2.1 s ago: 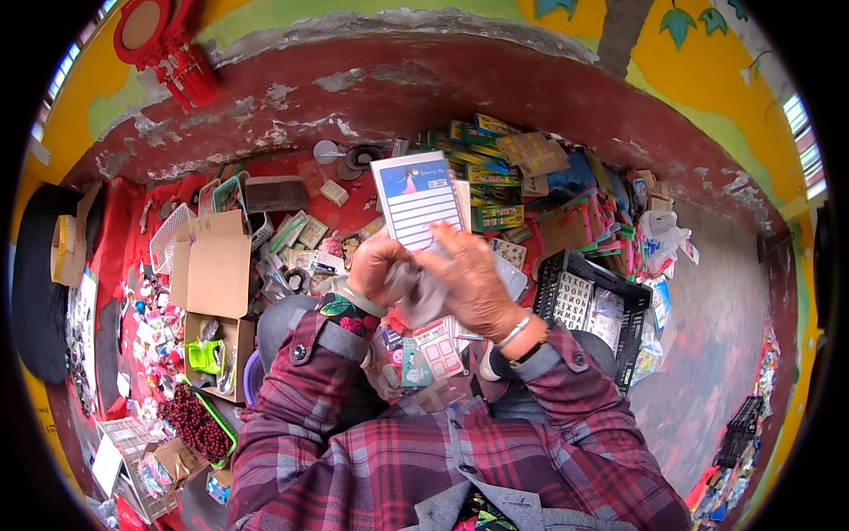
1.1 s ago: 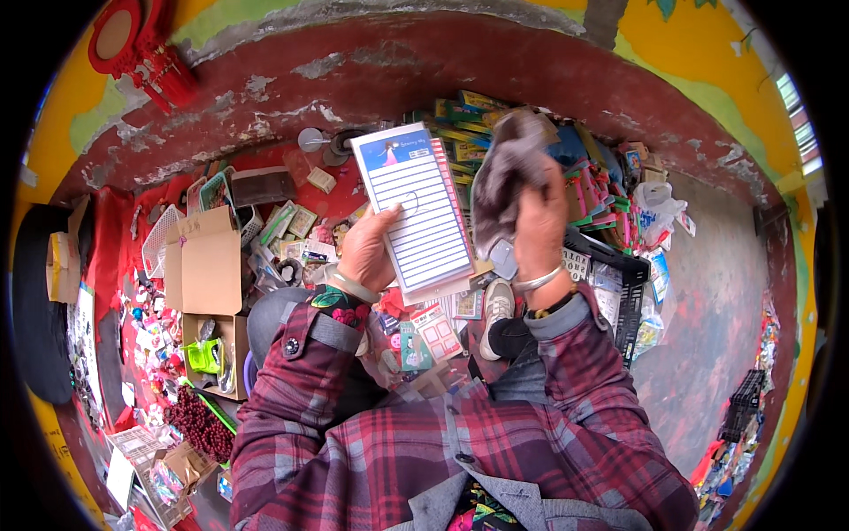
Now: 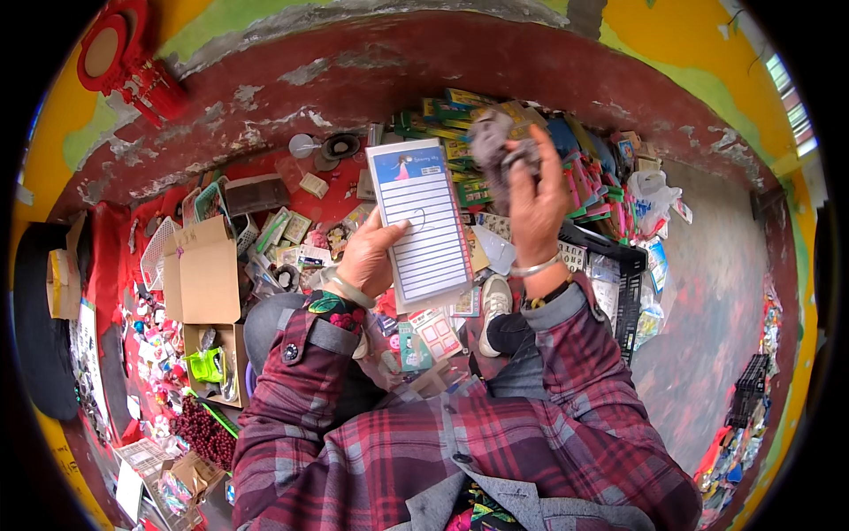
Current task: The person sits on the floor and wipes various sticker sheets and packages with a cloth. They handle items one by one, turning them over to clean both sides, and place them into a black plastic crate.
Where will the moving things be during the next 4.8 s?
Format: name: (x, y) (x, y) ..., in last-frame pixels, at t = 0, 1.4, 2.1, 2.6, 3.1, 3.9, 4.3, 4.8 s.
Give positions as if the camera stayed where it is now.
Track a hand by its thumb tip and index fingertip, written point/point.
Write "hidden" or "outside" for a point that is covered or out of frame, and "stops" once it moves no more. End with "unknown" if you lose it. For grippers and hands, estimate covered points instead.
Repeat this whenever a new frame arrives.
gray cleaning cloth: (500, 153) (399, 201) (445, 256) (448, 251) (461, 240) (442, 264) (443, 253) (445, 240)
blue lined and checkered folding sticker pack: (419, 220) (395, 231) (353, 187) (382, 185) (383, 177) (393, 182) (398, 181) (409, 174)
USA flag sticker pack: (462, 230) hidden hidden hidden (374, 243) (385, 249) (395, 252) (347, 218)
left hand: (406, 223)/(412, 198) (368, 202)/(383, 181) (310, 184)/(314, 162) (325, 185)/(336, 167) (327, 184)/(336, 164) (359, 192)/(358, 172) (373, 198)/(375, 179) (307, 187)/(301, 170)
right hand: (513, 166)/(526, 135) (403, 246)/(392, 219) (431, 224)/(434, 226) (451, 209)/(447, 208) (466, 193)/(460, 193) (416, 232)/(445, 180) (421, 228)/(434, 199) (465, 199)/(463, 202)

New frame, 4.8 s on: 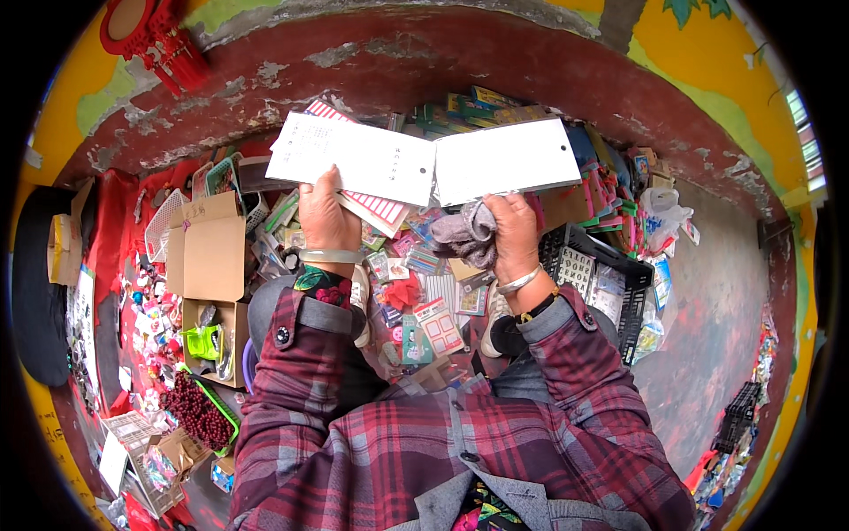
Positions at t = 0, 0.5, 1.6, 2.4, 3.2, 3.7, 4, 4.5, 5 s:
gray cleaning cloth: (464, 235) (479, 222) (501, 210) (507, 216) (496, 232) (523, 203) (457, 200) (463, 168) (471, 168)
blue lined and checkered folding sticker pack: (435, 165) (445, 150) (473, 141) (424, 150) (392, 183) (391, 179) (407, 184) (429, 201) (447, 222)
USA flag sticker pack: (367, 203) (369, 202) (359, 183) (398, 203) (442, 192) (442, 191) (355, 152) (384, 167) (413, 171)
left hand: (331, 167)/(325, 150) (324, 169)/(324, 153) (327, 164)/(329, 146) (355, 177)/(371, 159) (376, 176)/(389, 158) (376, 177)/(390, 167) (390, 180)/(409, 176) (420, 202)/(446, 196) (432, 218)/(444, 202)
right hand: (488, 196)/(486, 199) (511, 186)/(504, 184) (537, 175)/(530, 173) (515, 173)/(513, 162) (447, 248)/(433, 220) (564, 165)/(541, 159) (467, 227)/(470, 176) (456, 216)/(448, 176) (468, 218)/(461, 181)

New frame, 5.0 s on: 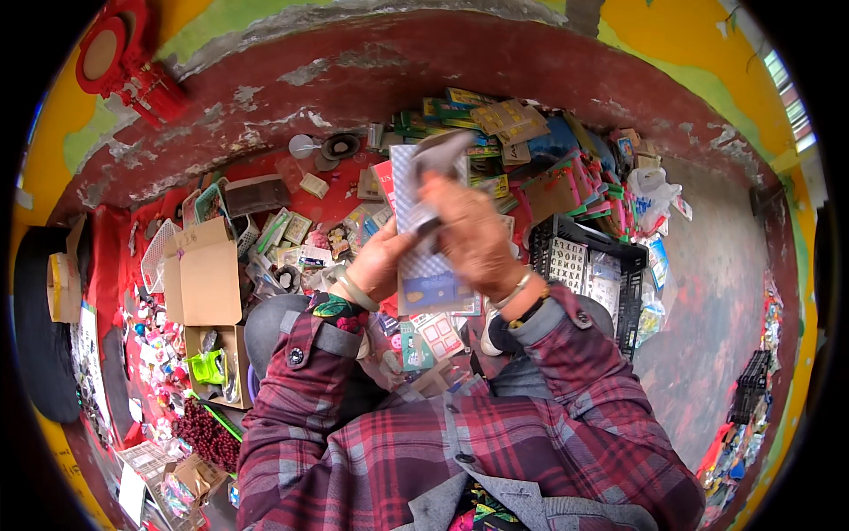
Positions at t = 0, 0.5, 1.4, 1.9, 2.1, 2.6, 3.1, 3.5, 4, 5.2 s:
gray cleaning cloth: (438, 173) (451, 175) (455, 174) hidden hidden hidden hidden hidden hidden hidden
blue lined and checkered folding sticker pack: (424, 228) (446, 247) (392, 196) (437, 215) (461, 221) (451, 203) (442, 203) (467, 191) (585, 130) (546, 264)
USA flag sticker pack: (385, 182) (417, 207) (405, 207) (424, 227) (356, 176) (379, 174) (377, 176) (383, 194) (395, 206) (423, 225)
left hand: (408, 226)/(420, 209) (433, 266)/(443, 248) (331, 205)/(347, 188) (366, 208)/(376, 200) (384, 214)/(389, 205) (372, 198)/(389, 196) (379, 202)/(394, 200) (367, 198)/(383, 195) (361, 199)/(375, 196) (403, 213)/(410, 214)
right hand: (441, 223)/(429, 188) (459, 180)/(457, 163) (457, 188)/(462, 178) (437, 176)/(425, 182) (429, 190)/(433, 185) (462, 184)/(462, 185) (462, 187)/(462, 188) (492, 172)/(491, 173) (615, 151)/(612, 146) (562, 262)/(561, 261)

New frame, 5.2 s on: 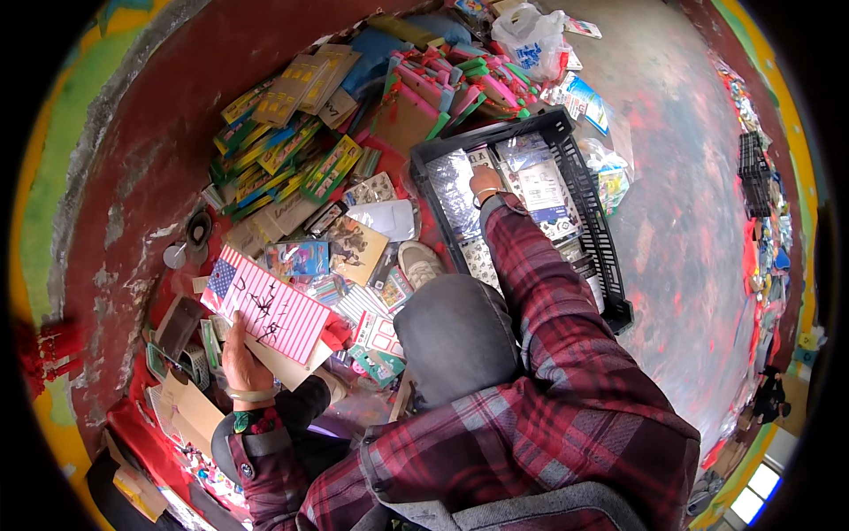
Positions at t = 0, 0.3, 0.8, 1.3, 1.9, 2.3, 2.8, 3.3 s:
gray cleaning cloth: hidden hidden hidden hidden (191, 372) (232, 383) (218, 295) (291, 314)
blue lined and checkered folding sticker pack: (455, 194) (456, 196) (428, 232) (319, 377) (319, 377) (319, 377) (319, 377) hidden
USA flag sticker pack: (265, 304) (267, 308) (204, 324) (217, 355) (226, 354) (214, 335) (272, 351) (215, 347)
left hand: (236, 316)/(248, 303) (237, 318)/(248, 308) (179, 351)/(180, 318) (191, 371)/(198, 338) (198, 353)/(197, 325) (199, 352)/(208, 337) (248, 365)/(252, 336) (194, 363)/(184, 333)
right hand: (474, 176)/(474, 174) (484, 172)/(486, 176) (255, 243)/(254, 232) (219, 320)/(216, 325) (203, 382)/(179, 336) (251, 385)/(206, 366) (223, 275)/(205, 244) (229, 286)/(255, 286)

